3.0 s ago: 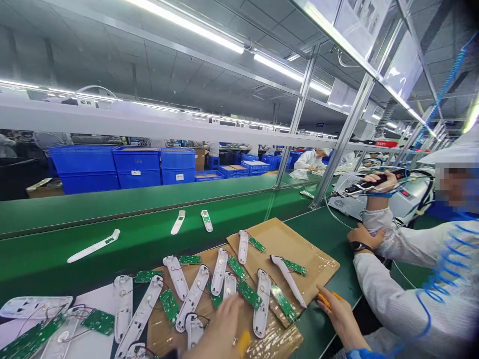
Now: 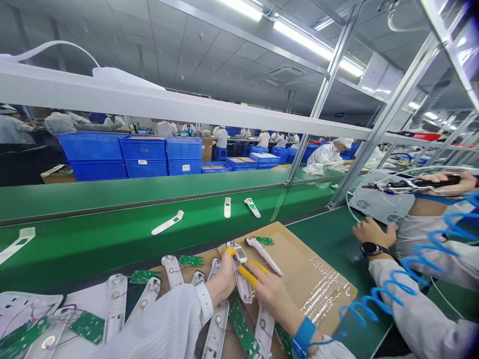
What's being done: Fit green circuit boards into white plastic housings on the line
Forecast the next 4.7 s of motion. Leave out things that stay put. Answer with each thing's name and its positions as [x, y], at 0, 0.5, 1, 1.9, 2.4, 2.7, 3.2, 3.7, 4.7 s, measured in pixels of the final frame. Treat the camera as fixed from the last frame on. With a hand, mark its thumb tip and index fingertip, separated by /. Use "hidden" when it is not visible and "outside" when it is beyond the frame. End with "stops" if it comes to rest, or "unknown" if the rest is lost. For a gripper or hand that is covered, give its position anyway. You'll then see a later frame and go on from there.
white plastic housing: [242, 276] [242, 273] [230, 249] [230, 250] [239, 266] stops
white plastic housing: [264, 255] [261, 251] [242, 248] [245, 251] [258, 263] [256, 265] [258, 265] [255, 258] [251, 260]
green circuit board: [264, 240] [264, 240] [264, 240] [256, 242] [253, 243] [254, 239] [258, 244] [252, 251] [249, 256]
white plastic housing: [264, 329] [264, 329] [264, 329] [264, 329] [264, 329] [264, 329] [264, 329] [264, 329] [261, 354]
green circuit board: [285, 339] [285, 339] [285, 339] [285, 339] [285, 339] [285, 339] [285, 339] [285, 339] [292, 358]
left hand: [242, 245]/[247, 249] [242, 253]/[239, 254] [241, 252]/[232, 245] [245, 256]/[231, 239] [246, 243]/[242, 230] [251, 241]/[251, 236] [252, 247]/[253, 241] [251, 251]/[255, 242] [273, 328]/[262, 332]
right hand: [253, 279]/[238, 271] [266, 255]/[271, 254] [252, 254]/[253, 253] [249, 253]/[249, 250] [257, 249]/[259, 248] [259, 250]/[262, 253] [265, 247]/[266, 249] [260, 267]/[252, 265] outside

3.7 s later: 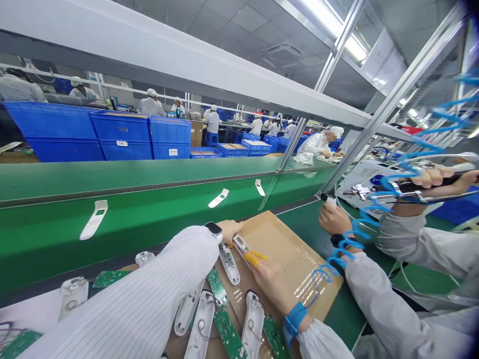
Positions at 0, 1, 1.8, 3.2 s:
white plastic housing: [252, 323] [247, 352] [274, 348] [247, 249]
green circuit board: [274, 337] [279, 355] outside [244, 246]
left hand: [240, 243]/[245, 233] [262, 329]/[250, 334] [262, 281]/[288, 310] outside
right hand: [249, 260]/[241, 257] outside outside [251, 252]/[253, 243]

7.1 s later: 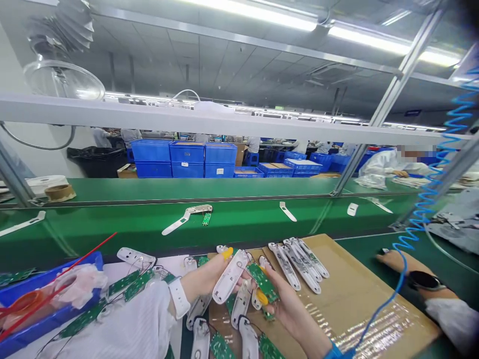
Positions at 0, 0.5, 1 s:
white plastic housing: [230, 276] [272, 262] [309, 251]
green circuit board: hidden [273, 274] [310, 253]

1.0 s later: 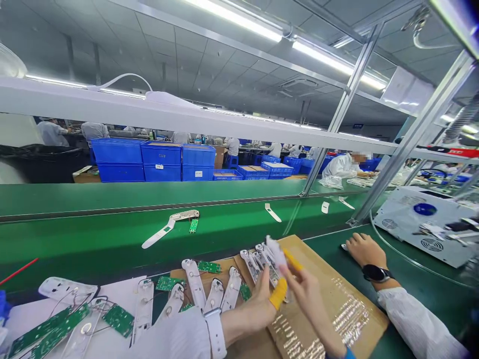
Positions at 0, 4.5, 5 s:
white plastic housing: [277, 256] [290, 264] [290, 264]
white plastic housing: [231, 289] [204, 310] outside
green circuit board: [245, 292] [245, 292] [243, 341]
left hand: [284, 280]/[267, 264] [214, 282]/[209, 283] [231, 317]/[223, 314]
right hand: [281, 263]/[278, 264] [313, 250]/[309, 240] [243, 314]/[226, 319]

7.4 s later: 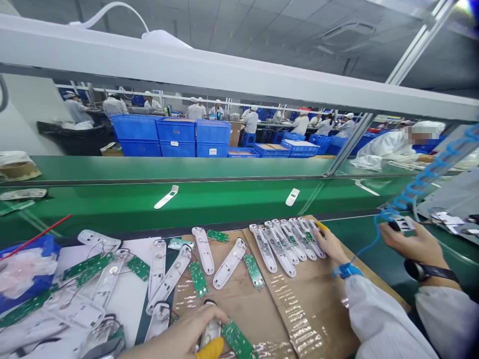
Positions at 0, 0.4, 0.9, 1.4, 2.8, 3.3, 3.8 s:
white plastic housing: [229, 263] [229, 264] [219, 293] [189, 351] hidden hidden [329, 240]
green circuit board: [253, 269] [253, 269] [263, 287] outside hidden hidden [327, 236]
white plastic housing: [170, 278] [170, 278] [170, 278] [170, 278] [170, 278] [170, 278] [166, 267]
left hand: [219, 351]/[230, 322] [235, 260]/[233, 251] [239, 263]/[240, 265] [223, 291]/[234, 314] [243, 312]/[251, 287] [200, 310]/[208, 287] [188, 249]/[188, 253]
right hand: [387, 206]/[377, 204] [399, 205]/[374, 207] [286, 268]/[270, 265] [253, 330]/[243, 306] unknown

